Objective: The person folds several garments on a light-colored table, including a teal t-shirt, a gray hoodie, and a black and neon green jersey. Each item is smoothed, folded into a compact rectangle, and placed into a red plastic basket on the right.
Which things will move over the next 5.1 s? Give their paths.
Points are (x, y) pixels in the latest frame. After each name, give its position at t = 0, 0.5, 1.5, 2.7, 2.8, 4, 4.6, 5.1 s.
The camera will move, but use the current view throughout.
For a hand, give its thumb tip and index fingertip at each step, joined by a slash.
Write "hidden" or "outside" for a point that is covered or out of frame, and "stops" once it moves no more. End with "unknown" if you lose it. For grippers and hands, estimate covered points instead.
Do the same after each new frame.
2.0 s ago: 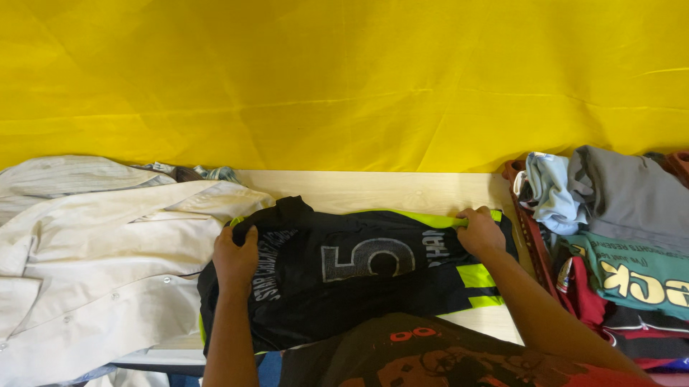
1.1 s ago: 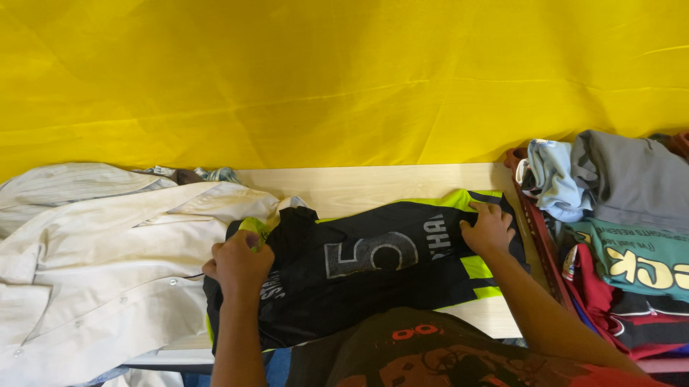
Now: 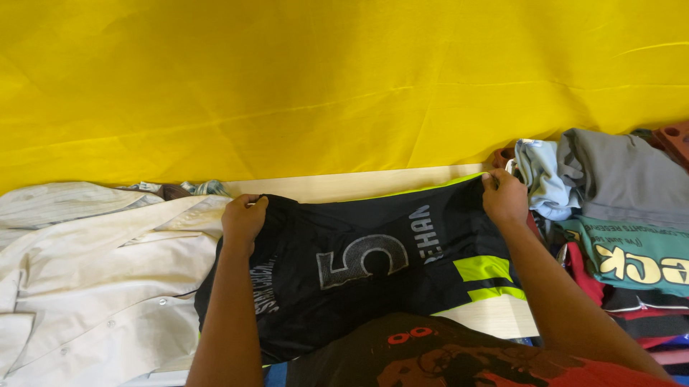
black and neon green jersey: (361, 263) (362, 250) (356, 265) (357, 264) (357, 265) (360, 270) (368, 274) (359, 271)
left hand: (265, 198)/(260, 199) (251, 164)/(254, 162) (279, 253)/(266, 251) (269, 263)/(270, 267) (255, 246)/(260, 239) (238, 237)/(222, 238) (256, 237)/(249, 239) (246, 243)/(224, 244)
right hand: (484, 175)/(490, 174) (481, 181)/(484, 176) (449, 226)/(451, 206) unknown

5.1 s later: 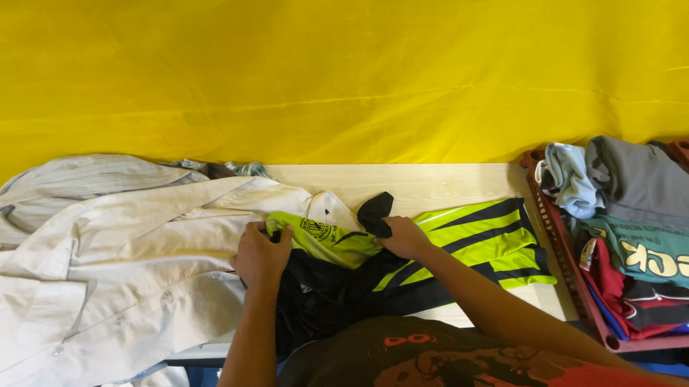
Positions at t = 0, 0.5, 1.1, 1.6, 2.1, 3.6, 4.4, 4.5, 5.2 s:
black and neon green jersey: (393, 271) (394, 277) (391, 263) (396, 262) (401, 264) stops
left hand: (286, 230)/(263, 228) (269, 218)/(260, 222) (299, 255)/(289, 257) (308, 235)/(300, 236) (324, 240)/(323, 233) (313, 232)/(309, 233) (313, 239)/(312, 241) (312, 239)/(310, 241) (308, 239)/(306, 239)
right hand: (376, 243)/(378, 230) (381, 220)/(385, 218) (501, 196)/(479, 192) (539, 225)/(524, 222) (574, 239)/(548, 231) (563, 297)/(571, 289) (559, 302)/(550, 288) (558, 284)/(554, 274) (581, 256)/(581, 256)

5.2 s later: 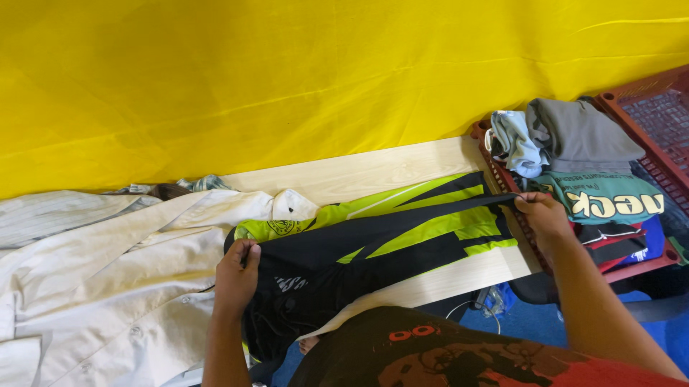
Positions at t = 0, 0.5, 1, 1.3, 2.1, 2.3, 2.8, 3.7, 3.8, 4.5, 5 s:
left hand: (258, 246)/(257, 246) (266, 241)/(261, 240) (319, 250)/(307, 244) (330, 273)/(326, 262) (323, 282)/(326, 278) (324, 287)/(324, 282) (321, 287)/(322, 281) (318, 286)/(317, 282) (317, 284)/(316, 281) (317, 279)/(316, 273) (324, 295)/(326, 289)
right hand: (517, 198)/(517, 197) (503, 174)/(515, 164) (423, 220)/(425, 207) (452, 222)/(458, 209) (475, 179)/(473, 175) (463, 200)/(461, 197) (442, 204)/(442, 198) (457, 188)/(464, 188) (467, 187)/(473, 189) (471, 178)/(477, 176) (486, 214)/(487, 210)

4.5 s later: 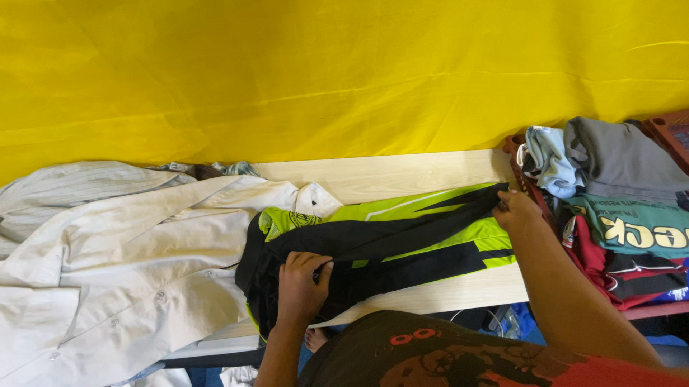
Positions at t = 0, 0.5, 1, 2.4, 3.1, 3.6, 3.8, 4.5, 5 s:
black and neon green jersey: (375, 244) (376, 245) (378, 244) (375, 242) (372, 243) (384, 236) (385, 243) (393, 235) (394, 233)
left hand: (331, 265)/(330, 260) (336, 282)/(338, 277) (337, 291)/(336, 271) (250, 258)/(230, 277) (244, 263)/(245, 254) (321, 210)/(289, 194) (382, 213)/(356, 184) (351, 250)/(338, 242) (399, 241)/(382, 232)
right hand: (503, 189)/(509, 187) (514, 227)/(516, 223) (486, 215)/(494, 208) (328, 271)/(321, 246) (324, 270)/(318, 242) (327, 211)/(299, 216) (354, 204)/(322, 202) (378, 179)/(344, 173) (368, 208)/(334, 204)

